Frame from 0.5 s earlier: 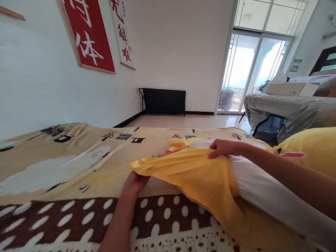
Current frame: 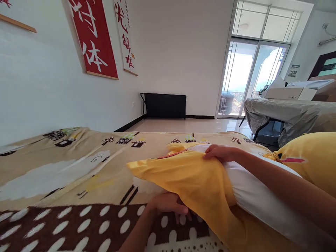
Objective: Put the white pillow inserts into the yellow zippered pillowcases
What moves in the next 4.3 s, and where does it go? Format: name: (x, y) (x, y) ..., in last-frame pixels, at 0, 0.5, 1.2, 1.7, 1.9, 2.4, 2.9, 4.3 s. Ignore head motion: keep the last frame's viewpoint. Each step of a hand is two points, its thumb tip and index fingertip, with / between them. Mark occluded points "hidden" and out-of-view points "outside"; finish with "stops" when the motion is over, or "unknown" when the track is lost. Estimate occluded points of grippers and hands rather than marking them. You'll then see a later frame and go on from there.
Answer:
yellow zippered pillowcase: (194, 182) (190, 176) (194, 177) (186, 174) (183, 177) (182, 172) (187, 172) (193, 174)
white pillow insert: (260, 189) (256, 184) (257, 186) (257, 187) (254, 188) (255, 189) (261, 190) (266, 198)
left hand: (188, 211)/(193, 210) (213, 198)/(209, 213) (184, 181)/(188, 191) (178, 169)/(176, 167) (172, 168)/(171, 169) (184, 180)/(186, 185) (201, 185)/(193, 204) (226, 208)/(218, 232)

